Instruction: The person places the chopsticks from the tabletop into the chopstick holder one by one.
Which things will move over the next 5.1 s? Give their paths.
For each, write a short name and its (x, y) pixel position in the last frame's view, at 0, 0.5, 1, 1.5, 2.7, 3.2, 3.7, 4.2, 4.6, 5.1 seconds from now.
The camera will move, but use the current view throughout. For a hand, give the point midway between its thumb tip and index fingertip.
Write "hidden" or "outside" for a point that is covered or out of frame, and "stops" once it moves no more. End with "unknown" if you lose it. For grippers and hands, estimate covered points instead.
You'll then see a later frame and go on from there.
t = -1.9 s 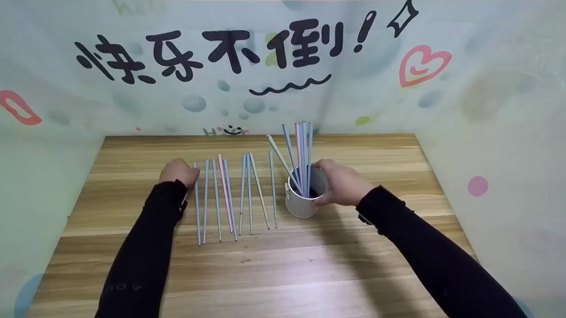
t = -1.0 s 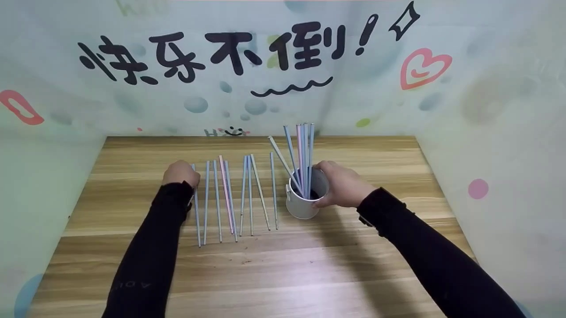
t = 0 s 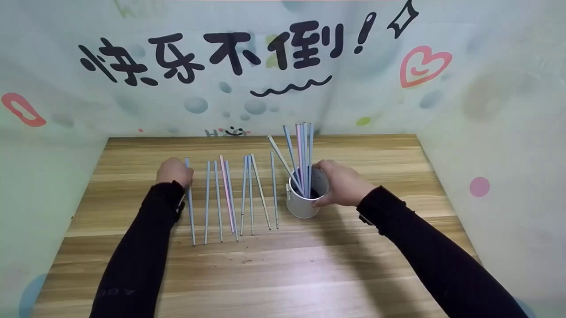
light blue chopstick: (191, 202) (185, 189) (192, 165) (211, 149) (257, 134) (270, 142) (278, 152) (285, 160) (288, 165) (288, 165)
left hand: (186, 168) (177, 153) (176, 126) (191, 112) (234, 95) (251, 105) (263, 121) (272, 134) (277, 143) (275, 144)

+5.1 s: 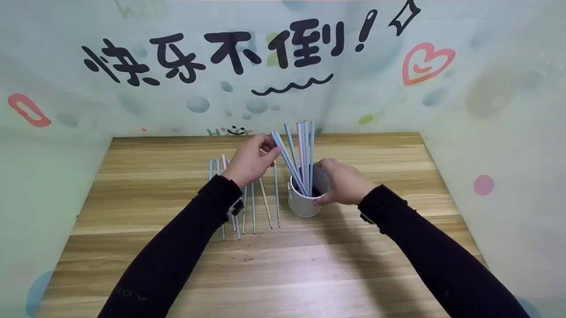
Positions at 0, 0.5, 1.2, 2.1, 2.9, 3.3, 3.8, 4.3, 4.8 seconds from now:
light blue chopstick: (210, 170) (210, 170) (210, 170) (210, 201) (206, 202) (201, 198) (197, 185) (200, 153) (212, 137)
left hand: (276, 143) (241, 137) (202, 159) (208, 170) (205, 171) (199, 166) (188, 144) (182, 119) (193, 103)

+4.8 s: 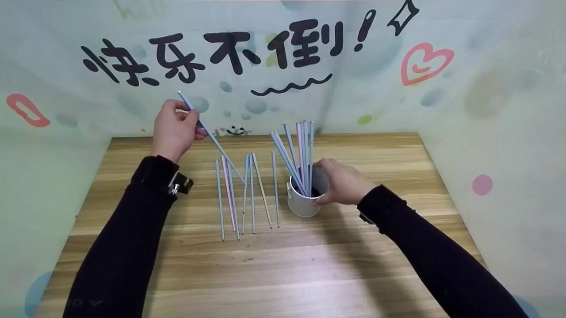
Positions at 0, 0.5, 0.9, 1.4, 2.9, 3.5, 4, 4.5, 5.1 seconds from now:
light blue chopstick: (212, 138) (229, 129) (249, 129) (263, 137) (286, 161) stops
left hand: (192, 103) (208, 95) (228, 95) (244, 101) (273, 136) (278, 143) (270, 138) (226, 137) (206, 153)

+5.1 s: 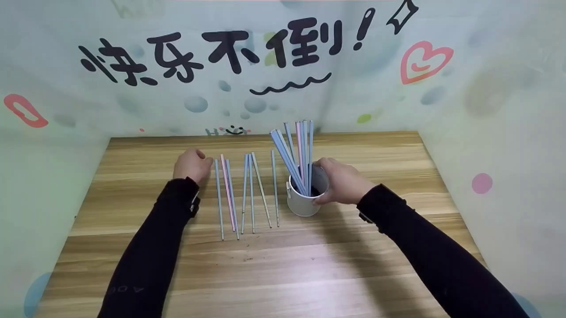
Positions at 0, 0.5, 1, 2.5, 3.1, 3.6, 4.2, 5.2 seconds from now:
light blue chopstick: (219, 200) (219, 200) (219, 199) (208, 194) (205, 175) (213, 154) (229, 137) (259, 132)
left hand: (205, 152) (211, 167) (212, 167) (201, 160) (190, 138) (194, 118) (208, 101) (237, 95)

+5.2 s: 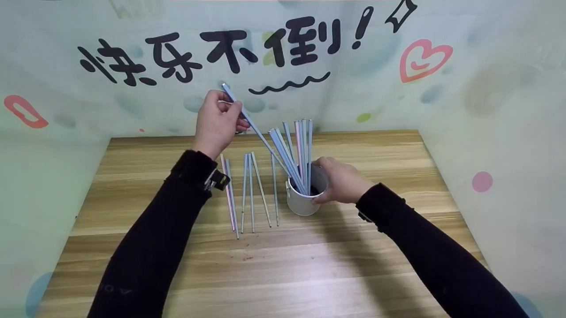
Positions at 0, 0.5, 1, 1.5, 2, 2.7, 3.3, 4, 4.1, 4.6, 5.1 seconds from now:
light blue chopstick: (257, 132) (266, 139) (275, 148) (281, 155) (285, 160) (287, 164) (287, 163) hidden hidden hidden hidden
left hand: (236, 95) (246, 102) (257, 114) (264, 126) (272, 135) (273, 139) (235, 138) (213, 154) (214, 155) (218, 161) (218, 165)

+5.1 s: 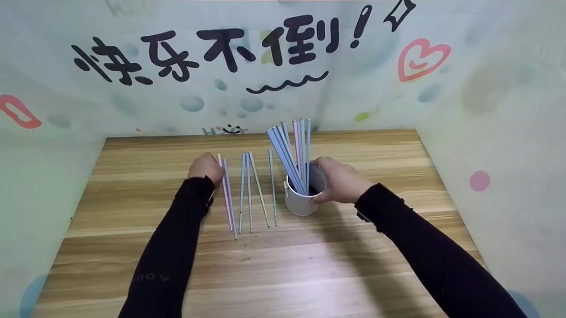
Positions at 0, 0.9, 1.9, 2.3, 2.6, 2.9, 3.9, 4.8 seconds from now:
pink chopstick: (225, 192) (224, 193) (211, 194) (204, 181) (204, 163) (210, 151) (243, 131) (261, 133)
left hand: (215, 165) (214, 169) (207, 168) (197, 151) (190, 133) (195, 122) (225, 102) (245, 105)

